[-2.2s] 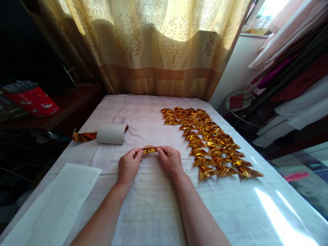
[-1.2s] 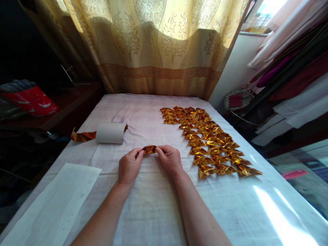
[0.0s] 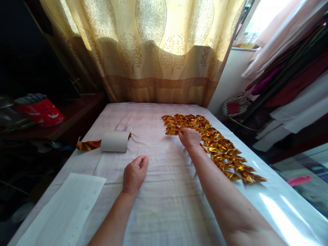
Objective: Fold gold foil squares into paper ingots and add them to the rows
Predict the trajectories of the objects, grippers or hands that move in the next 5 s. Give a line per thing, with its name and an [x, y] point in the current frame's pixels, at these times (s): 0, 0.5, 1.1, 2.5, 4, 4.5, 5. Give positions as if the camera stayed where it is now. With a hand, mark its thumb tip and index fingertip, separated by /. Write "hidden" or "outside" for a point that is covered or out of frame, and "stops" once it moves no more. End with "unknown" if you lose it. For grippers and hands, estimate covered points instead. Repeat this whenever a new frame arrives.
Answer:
gold foil square with grey backing: [115, 141] [115, 141] [115, 141] [148, 167] [151, 185] [150, 183] [150, 187]
left hand: [146, 158]/[148, 160] [145, 159]/[148, 159] [130, 149]/[128, 144] [145, 174]/[144, 165] [144, 178]/[144, 183] [142, 179]/[144, 183] [143, 207]/[143, 201]
right hand: [181, 132]/[180, 133] [180, 132]/[180, 132] [164, 158]/[161, 159] [165, 160]/[163, 153] [154, 207]/[151, 198] [151, 206]/[151, 198] [158, 199]/[154, 199]

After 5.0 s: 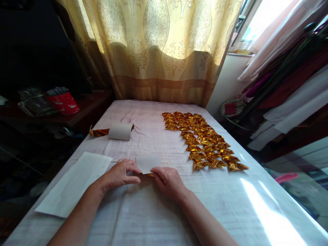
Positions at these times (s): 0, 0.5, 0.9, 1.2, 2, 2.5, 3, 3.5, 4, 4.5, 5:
left hand: [141, 179]/[142, 176] [141, 167]/[142, 157] [140, 167]/[142, 162] [141, 166]/[142, 161] [139, 159]/[138, 159] [140, 160]/[139, 158] [141, 160]/[140, 161] [145, 162]/[145, 161] [147, 163]/[146, 165] [149, 167]/[145, 167] [151, 171]/[147, 167]
right hand: [153, 174]/[150, 175] [148, 161]/[148, 156] [153, 166]/[152, 159] [156, 164]/[154, 162] [158, 161]/[154, 162] [160, 162]/[158, 163] [161, 162]/[159, 164] [164, 162]/[162, 164] [161, 165]/[158, 168] [156, 164]/[155, 161] [156, 172]/[158, 169]

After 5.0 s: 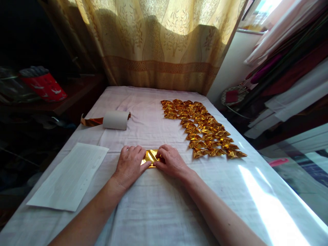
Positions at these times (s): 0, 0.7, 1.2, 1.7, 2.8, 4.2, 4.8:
left hand: [150, 161]/[145, 157] [149, 163]/[146, 156] [156, 163]/[147, 155] [145, 165]/[146, 156] [142, 165]/[144, 154] [144, 173]/[145, 168] [145, 163]/[147, 151]
right hand: [155, 162]/[157, 159] [161, 165]/[160, 159] [163, 164]/[159, 159] [164, 164]/[160, 160] [148, 187]/[148, 163] unknown

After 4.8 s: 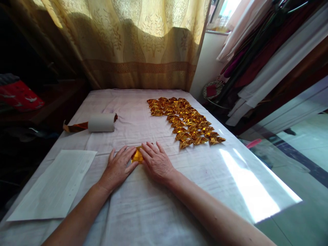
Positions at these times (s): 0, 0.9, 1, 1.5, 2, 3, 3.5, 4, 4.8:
left hand: [135, 161]/[137, 149] [135, 161]/[136, 150] [135, 161]/[136, 150] [140, 164]/[141, 161] [140, 162]/[141, 161] [135, 157]/[132, 161] stops
right hand: [143, 161]/[139, 150] [152, 157]/[151, 146] [152, 157]/[151, 146] [152, 157]/[151, 146] [149, 160]/[146, 156] [152, 156]/[152, 157] [153, 154]/[157, 156] stops

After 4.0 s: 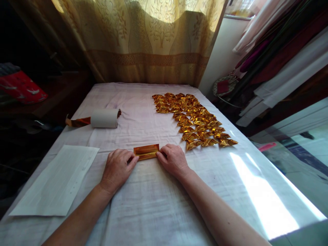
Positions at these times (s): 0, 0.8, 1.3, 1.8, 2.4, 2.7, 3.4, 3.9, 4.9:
left hand: [136, 156]/[133, 161] [137, 155]/[132, 160] [137, 155]/[132, 160] [136, 155]/[133, 158] [148, 166]/[155, 158] [144, 167]/[151, 159] [132, 170]/[137, 161] [141, 164]/[143, 158] [140, 167]/[145, 158]
right hand: [158, 152]/[161, 156] [157, 152]/[161, 155] [157, 151]/[161, 155] [157, 152]/[157, 153] [156, 152]/[157, 153] [157, 152]/[158, 153] [157, 152]/[157, 153] [157, 152]/[157, 153] [156, 168]/[157, 152]

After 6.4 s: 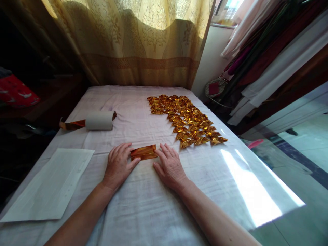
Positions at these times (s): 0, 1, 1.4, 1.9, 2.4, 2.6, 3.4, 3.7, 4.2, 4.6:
gold foil square with grey backing: [143, 152] [144, 163] [152, 153] [147, 155] [146, 148] [148, 153] [148, 155] [145, 156] [143, 160] [143, 155]
left hand: [137, 156]/[134, 150] [141, 158]/[136, 145] [133, 157]/[128, 144] [149, 169]/[150, 154] [141, 161]/[143, 156] [139, 162]/[143, 158] [146, 167]/[151, 166] [138, 164]/[144, 164] [135, 168]/[139, 167] [135, 164]/[133, 165]
right hand: [155, 163]/[154, 151] [158, 159]/[157, 146] [163, 153]/[165, 140] [155, 161]/[156, 145] [151, 165]/[150, 149] [154, 161]/[155, 143] [153, 161]/[149, 160] [156, 159]/[152, 158] [154, 163]/[151, 163] [154, 159]/[154, 160]

